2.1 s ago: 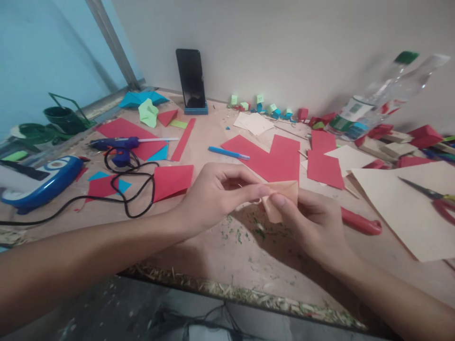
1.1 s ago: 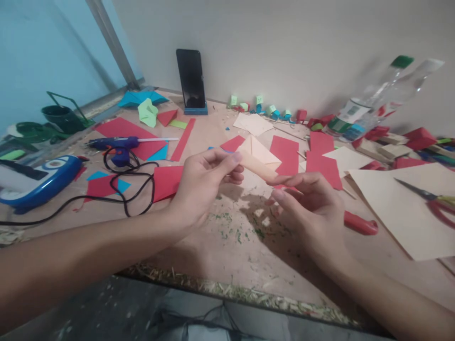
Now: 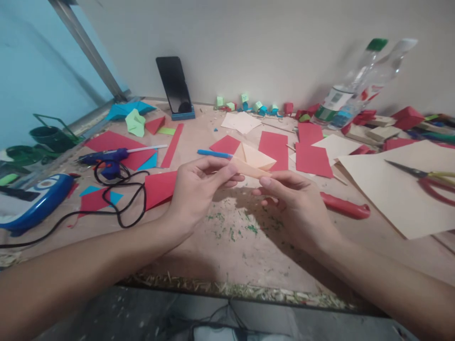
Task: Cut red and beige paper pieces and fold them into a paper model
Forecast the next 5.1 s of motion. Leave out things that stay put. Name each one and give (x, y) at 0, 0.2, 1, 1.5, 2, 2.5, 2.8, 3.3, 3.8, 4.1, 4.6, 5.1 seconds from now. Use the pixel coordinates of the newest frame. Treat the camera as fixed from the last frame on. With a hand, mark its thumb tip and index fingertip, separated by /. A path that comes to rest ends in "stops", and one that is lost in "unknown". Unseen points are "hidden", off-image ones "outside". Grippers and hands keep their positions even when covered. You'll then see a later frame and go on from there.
folded beige paper: (252, 162) (254, 162) (252, 164) (257, 168) (256, 175) (255, 176) (253, 175) (257, 195) (257, 184) (259, 181) (253, 192) (253, 179)
left hand: (240, 164)/(236, 167) (240, 165)/(237, 167) (244, 167)/(237, 171) (249, 171)/(239, 176) (254, 186)/(249, 195) (253, 188)/(245, 196) (256, 187)/(246, 194) (258, 195)/(236, 204) (255, 196)/(244, 183) (248, 185)/(242, 165) (250, 183)/(243, 161) (245, 177)/(235, 175)
right hand: (259, 177)/(265, 181) (259, 175)/(265, 180) (259, 178)/(266, 180) (255, 180)/(254, 189) (250, 188)/(247, 194) (247, 193)/(247, 206) (248, 193)/(247, 210) (254, 187)/(252, 197) (254, 183)/(267, 191) (262, 178)/(273, 185) (255, 190)/(268, 194) (262, 174)/(264, 187)

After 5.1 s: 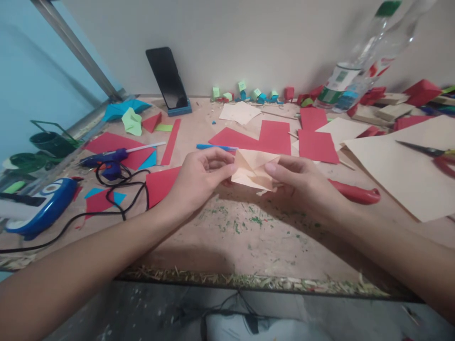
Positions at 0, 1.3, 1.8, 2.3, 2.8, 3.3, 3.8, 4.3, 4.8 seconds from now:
folded beige paper: (255, 170) (249, 184) (250, 187) (256, 185) (263, 191) (267, 187) (259, 165) (262, 164) (261, 168)
left hand: (247, 168)/(236, 167) (248, 174)/(251, 156) (256, 179)/(257, 184) (254, 181)/(256, 176) (245, 185)/(260, 171) (250, 178)/(254, 184) (238, 160)/(240, 172) stops
right hand: (263, 164)/(267, 178) (261, 180)/(251, 172) (254, 184)/(254, 183) (260, 175)/(255, 181) (255, 177)/(250, 178) (258, 168)/(253, 178) (257, 180)/(244, 172) (259, 171)/(249, 177) (257, 173)/(249, 182)

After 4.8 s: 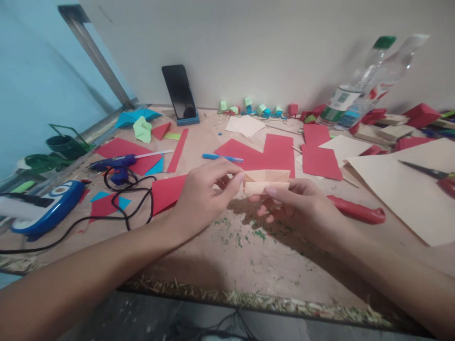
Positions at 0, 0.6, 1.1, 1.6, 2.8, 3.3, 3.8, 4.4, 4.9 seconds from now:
folded beige paper: (266, 183) (262, 182) (262, 190) (261, 190) (260, 192) (257, 198) (261, 194) (261, 192) (260, 190)
left hand: (242, 175)/(244, 182) (257, 191)/(248, 199) (259, 194)/(245, 210) (257, 196)/(245, 210) (260, 203)/(248, 177) (248, 195)/(245, 170) (251, 194)/(248, 172) (253, 189)/(249, 188) (251, 179)/(250, 180)
right hand: (262, 188)/(254, 195) (260, 189)/(254, 198) (252, 198)/(246, 205) (250, 202)/(250, 213) (255, 194)/(268, 199) (257, 192)/(272, 196) (262, 186)/(263, 190) (257, 195)/(264, 202) (266, 194)/(256, 187)

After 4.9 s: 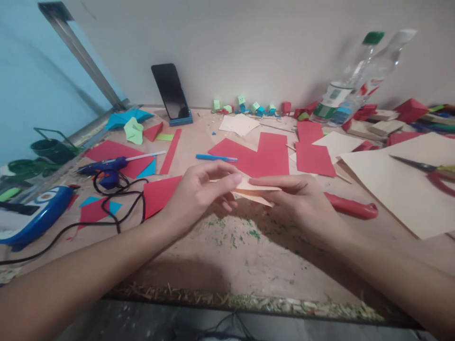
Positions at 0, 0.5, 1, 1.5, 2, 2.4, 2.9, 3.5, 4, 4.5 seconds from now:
folded beige paper: (252, 189) (249, 205) (250, 202) (248, 203) (249, 204) (247, 202) (252, 202) (253, 200) (250, 201) (244, 207)
left hand: (243, 178)/(242, 179) (248, 192)/(252, 179) (252, 193)/(251, 202) (249, 193)/(252, 200) (253, 195)/(251, 199) (245, 185)/(248, 191) (241, 190)/(243, 191) (239, 186)/(244, 189) (241, 183)/(243, 190) (248, 196)/(254, 181)
right hand: (258, 193)/(248, 186) (245, 203)/(242, 197) (245, 205)/(247, 203) (245, 199)/(247, 199) (250, 194)/(251, 200) (260, 183)/(251, 178) (254, 186)/(254, 193) (249, 194)/(253, 202) (256, 193)/(246, 190) (242, 205)/(239, 195)

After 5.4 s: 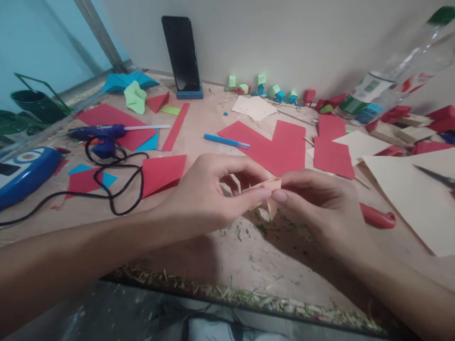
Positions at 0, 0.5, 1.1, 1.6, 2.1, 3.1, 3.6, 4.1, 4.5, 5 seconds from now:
folded beige paper: (266, 193) (269, 194) (268, 194) (268, 194) (267, 196) (260, 206) (257, 203) (256, 199) (256, 192) (272, 188)
left hand: (277, 189)/(275, 193) (268, 191)/(271, 198) (268, 191)/(272, 199) (266, 191)/(271, 197) (266, 192)/(270, 199) (268, 184)/(262, 196) (265, 179)/(258, 188) (262, 172)/(253, 182) (258, 166)/(247, 174) (261, 183)/(270, 175)
right hand: (268, 194)/(273, 190) (268, 196)/(271, 188) (271, 193)/(273, 192) (271, 194)/(272, 192) (269, 193)/(271, 195) (257, 199)/(256, 213) (262, 196)/(265, 221) (262, 194)/(264, 220) (264, 193)/(266, 209) (278, 178)/(282, 193)

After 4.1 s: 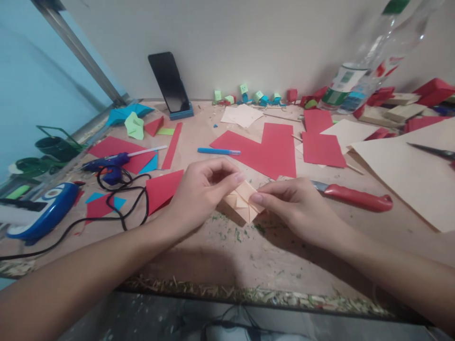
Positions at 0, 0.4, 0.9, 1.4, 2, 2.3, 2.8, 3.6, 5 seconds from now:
folded beige paper: (245, 201) (244, 194) (258, 188) (254, 191) (259, 194) (267, 185) (261, 183) (250, 188) (252, 193)
left hand: (246, 176)/(240, 185) (242, 170)/(234, 179) (248, 185)/(254, 177) (245, 171)/(248, 174) (249, 178)/(248, 172) (250, 189)/(246, 197) (242, 178)/(243, 186) (234, 166)/(233, 179) (238, 180)/(237, 194)
right hand: (249, 195)/(256, 219) (251, 194)/(256, 208) (261, 179)/(269, 191) (256, 186)/(254, 193) (256, 187)/(259, 197) (265, 171)/(279, 191) (268, 174)/(274, 192) (256, 187)/(267, 204) (256, 187)/(260, 202)

